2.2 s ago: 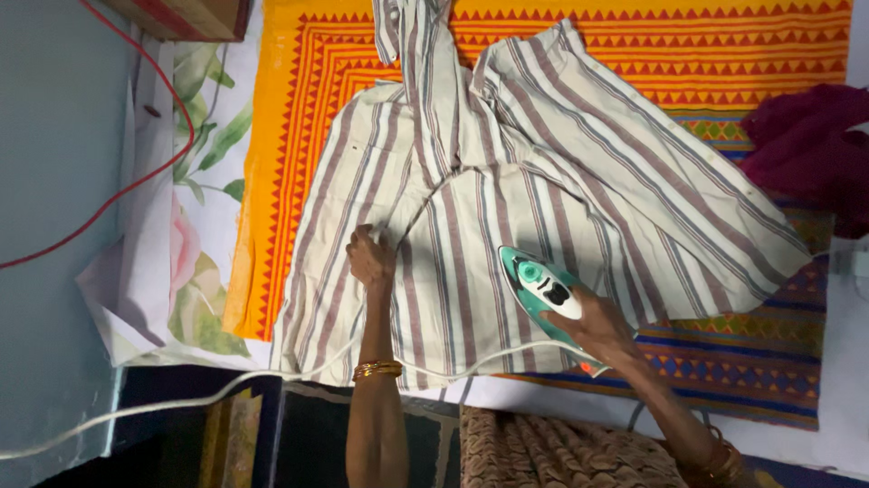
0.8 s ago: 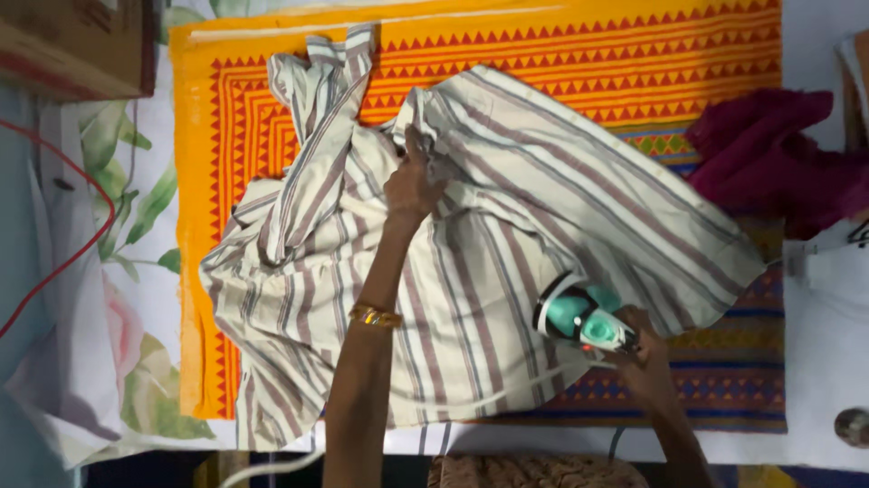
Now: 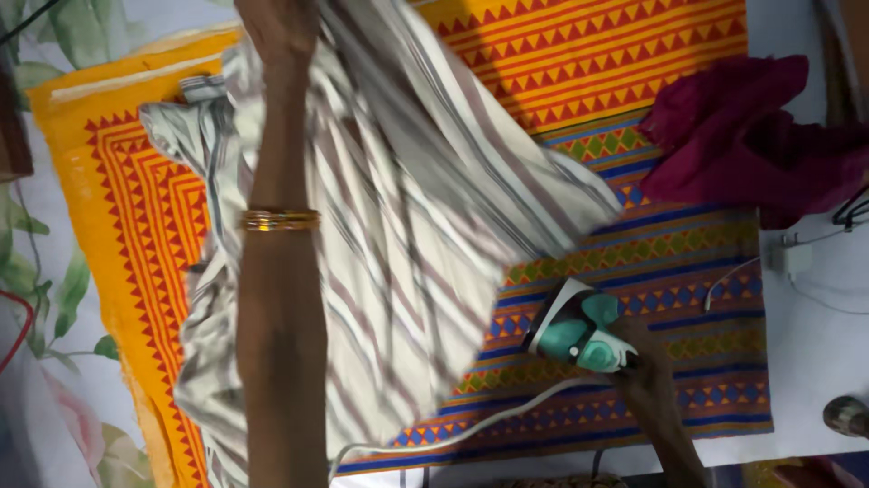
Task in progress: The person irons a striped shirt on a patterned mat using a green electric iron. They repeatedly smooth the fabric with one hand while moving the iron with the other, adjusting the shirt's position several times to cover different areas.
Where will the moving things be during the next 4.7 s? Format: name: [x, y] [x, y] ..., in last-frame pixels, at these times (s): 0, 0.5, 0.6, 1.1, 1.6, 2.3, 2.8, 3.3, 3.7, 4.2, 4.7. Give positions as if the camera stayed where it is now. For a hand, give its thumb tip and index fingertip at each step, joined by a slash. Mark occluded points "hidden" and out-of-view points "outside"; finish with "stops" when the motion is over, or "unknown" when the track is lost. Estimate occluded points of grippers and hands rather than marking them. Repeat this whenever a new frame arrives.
green and white electric iron: [581, 332] [584, 330] [578, 334] [563, 366] [503, 356] [448, 272] [430, 330] [448, 236] [450, 289] [425, 283] [411, 328]
cream striped shirt: [380, 230] [385, 246] [384, 254] [395, 269] [381, 286] [359, 275] [350, 257] [357, 251] [367, 245] [373, 246] [375, 249]
left hand: [316, 0]/outside [334, 296]/[317, 284] [324, 348]/[277, 352] [269, 428]/[268, 428] [367, 430]/[354, 414] [311, 422]/[302, 418] [267, 346]/[246, 345] [261, 354]/[246, 351] [279, 380]/[250, 401] [263, 406]/[252, 417] [329, 439]/[321, 425]
right hand: [602, 360]/[613, 329] [597, 369]/[602, 333] [583, 364]/[590, 334] [557, 377]/[567, 352] [498, 361]/[510, 353] [433, 246]/[449, 267] [417, 326]/[442, 307] [431, 218]/[453, 214] [439, 288]/[456, 282] [410, 283]/[438, 271] [397, 340]/[407, 309]

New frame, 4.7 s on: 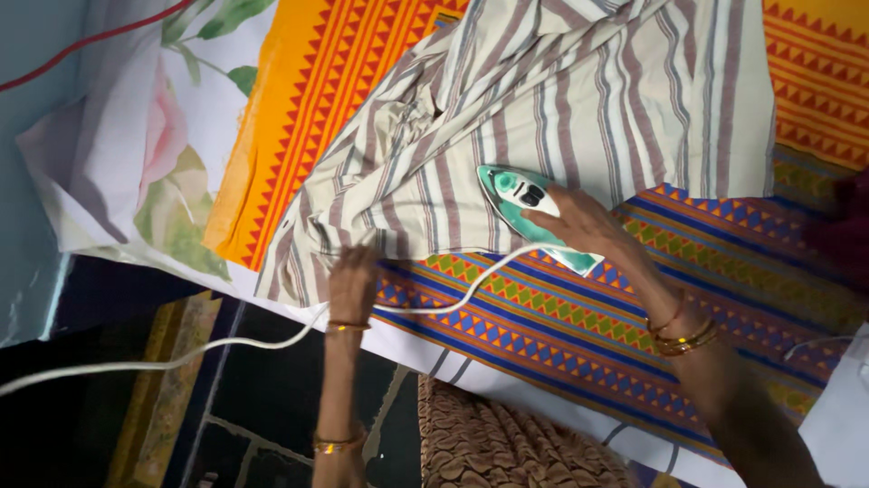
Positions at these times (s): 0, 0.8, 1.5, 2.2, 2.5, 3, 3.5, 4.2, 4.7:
green and white electric iron: [535, 214] [503, 226] [490, 228] [473, 247] [461, 225] [556, 195] [567, 199] [598, 183] [577, 195]
cream striped shirt: [523, 136] [534, 137] [496, 149] [498, 146] [490, 156] [487, 161] [494, 157] [514, 143] [513, 143]
left hand: [376, 272]/[377, 257] [435, 297]/[442, 278] [399, 207]/[377, 172] [379, 211]/[374, 176] [373, 217]/[366, 181] [371, 218]/[365, 183] [436, 138]/[445, 124] [395, 130]/[384, 105] [357, 146]/[341, 147]
right hand: [525, 215]/[533, 198] [491, 225]/[506, 215] [484, 234]/[507, 222] [473, 262]/[491, 244] [455, 231]/[479, 220] [553, 179]/[566, 197] [569, 181]/[586, 200] [597, 169]/[610, 188] [570, 198]/[593, 189]

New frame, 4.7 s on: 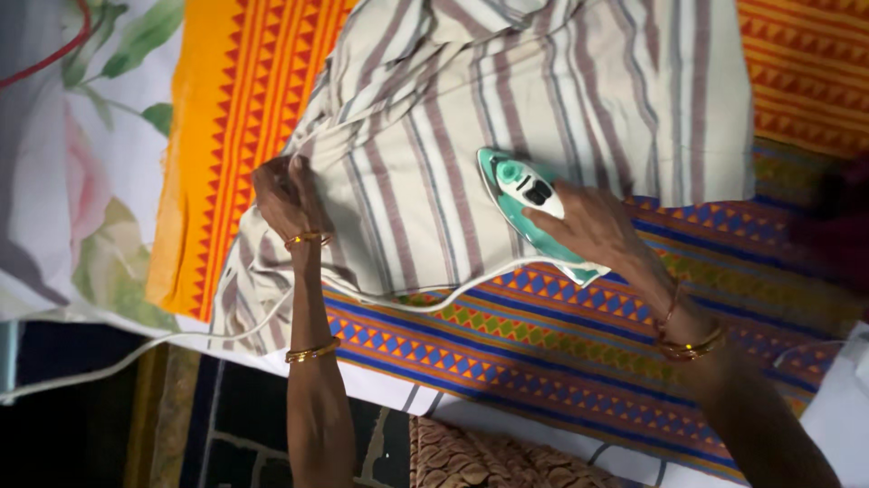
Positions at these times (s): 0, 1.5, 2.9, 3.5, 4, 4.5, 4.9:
green and white electric iron: [536, 210] [426, 255] [408, 280] [458, 262] [427, 242] [442, 260] [392, 232]
cream striped shirt: [468, 149] [448, 148] [427, 155] [437, 157] [446, 157] [434, 166] [424, 174]
left hand: [294, 162]/[277, 164] [355, 319]/[348, 305] [264, 227]/[223, 225] [194, 190]/[176, 186] [372, 135]/[332, 84] unknown
right hand: [529, 215]/[553, 201] [428, 268]/[427, 236] [411, 302]/[415, 267] [480, 268]/[464, 275] [444, 257]/[438, 237] [459, 278]/[452, 257] [390, 244]/[405, 214]

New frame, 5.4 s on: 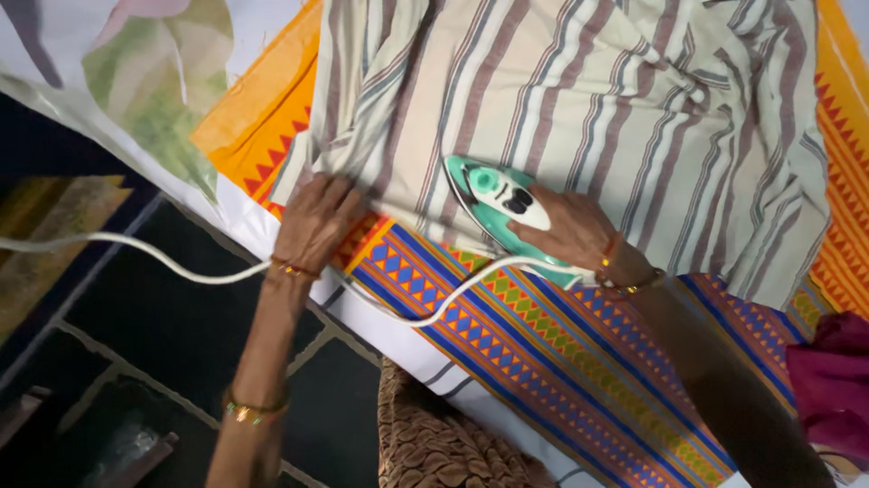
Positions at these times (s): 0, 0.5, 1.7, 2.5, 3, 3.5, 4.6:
green and white electric iron: [509, 214] [457, 186] [503, 242] [558, 226] [564, 198] [544, 91] [552, 106]
cream striped shirt: [570, 129] [559, 133] [572, 139] [567, 113] [553, 123] [563, 112] [578, 127]
left hand: [349, 212]/[356, 196] [343, 242]/[337, 225] [361, 212]/[359, 183] [542, 2]/outside outside outside outside
right hand: [512, 225]/[525, 196] [464, 200]/[477, 170] [508, 249]/[525, 227] [555, 229]/[578, 225] [556, 206]/[578, 211] [535, 86]/[561, 97] [547, 105]/[573, 105]

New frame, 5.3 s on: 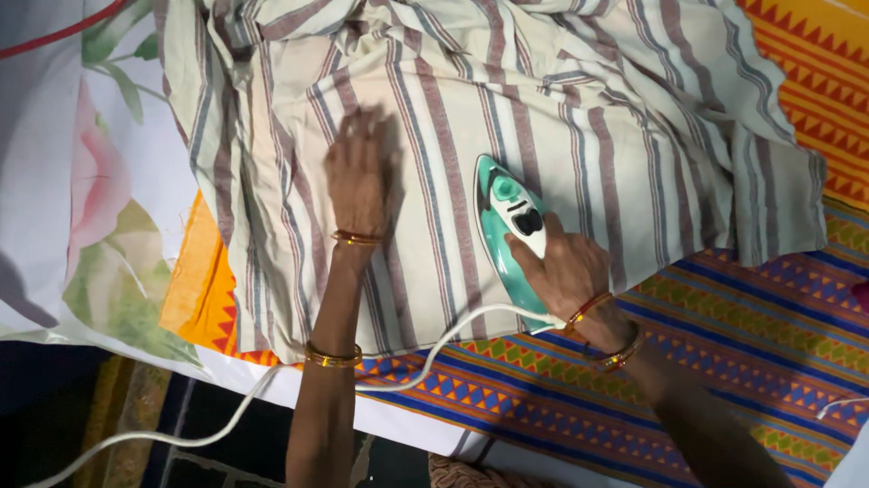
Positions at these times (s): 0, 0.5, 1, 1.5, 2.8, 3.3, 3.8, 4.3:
green and white electric iron: [515, 237] [540, 187] [549, 218] [560, 174] [651, 289] [614, 268] [576, 257] [557, 237]
cream striped shirt: [462, 163] [462, 165] [471, 157] [473, 160] [431, 159] [421, 159] [444, 156] [447, 146]
left hand: [378, 147]/[363, 116] [398, 151]/[379, 112] [536, 71]/outside [520, 3]/outside [321, 221]/[310, 236] [209, 294]/[171, 296] [398, 152]/[403, 139] [381, 45]/[388, 23]
right hand: [510, 238]/[543, 229] [533, 182]/[565, 179] [546, 228]/[573, 213] [558, 183]/[575, 178] [653, 292]/[667, 275] [614, 274]/[630, 260] [572, 262]/[598, 262] [553, 248]/[581, 236]

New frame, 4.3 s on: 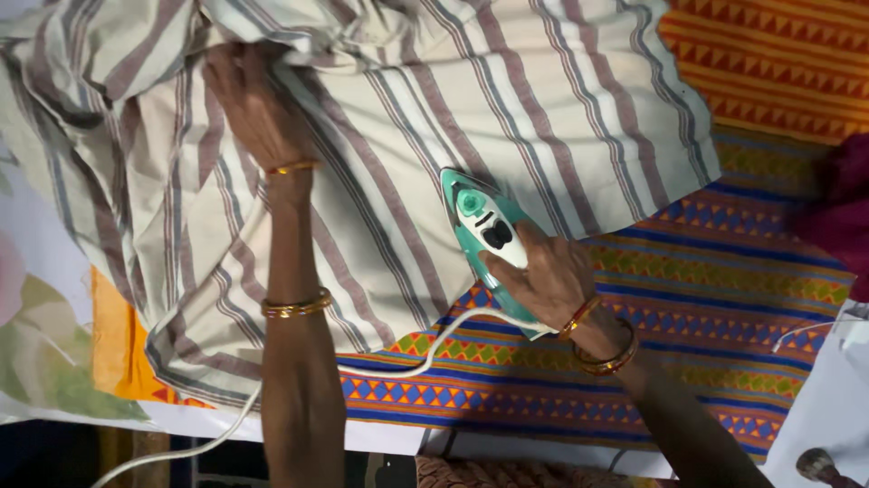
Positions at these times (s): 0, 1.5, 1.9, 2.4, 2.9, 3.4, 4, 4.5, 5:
green and white electric iron: [492, 244] [412, 206] [437, 263] [440, 283] [460, 267] [454, 253] [373, 177] [425, 241] [413, 200]
cream striped shirt: [367, 163] [367, 151] [366, 144] [360, 166] [369, 171] [360, 170] [350, 170] [347, 169] [345, 160]
left hand: [269, 70]/[268, 46] [352, 332]/[346, 309] [341, 331]/[342, 319] [311, 401]/[316, 400] [339, 224]/[343, 210] [302, 150]/[301, 104] [282, 153]/[282, 100] [280, 149]/[280, 96] [349, 196]/[327, 153]
right hand: [487, 258]/[517, 238] [399, 211]/[425, 193] [437, 281]/[455, 249] [431, 301]/[452, 262] [457, 284]/[482, 258] [450, 279]/[474, 255] [359, 187]/[393, 171] [420, 255]/[450, 237] [403, 210]/[435, 199]

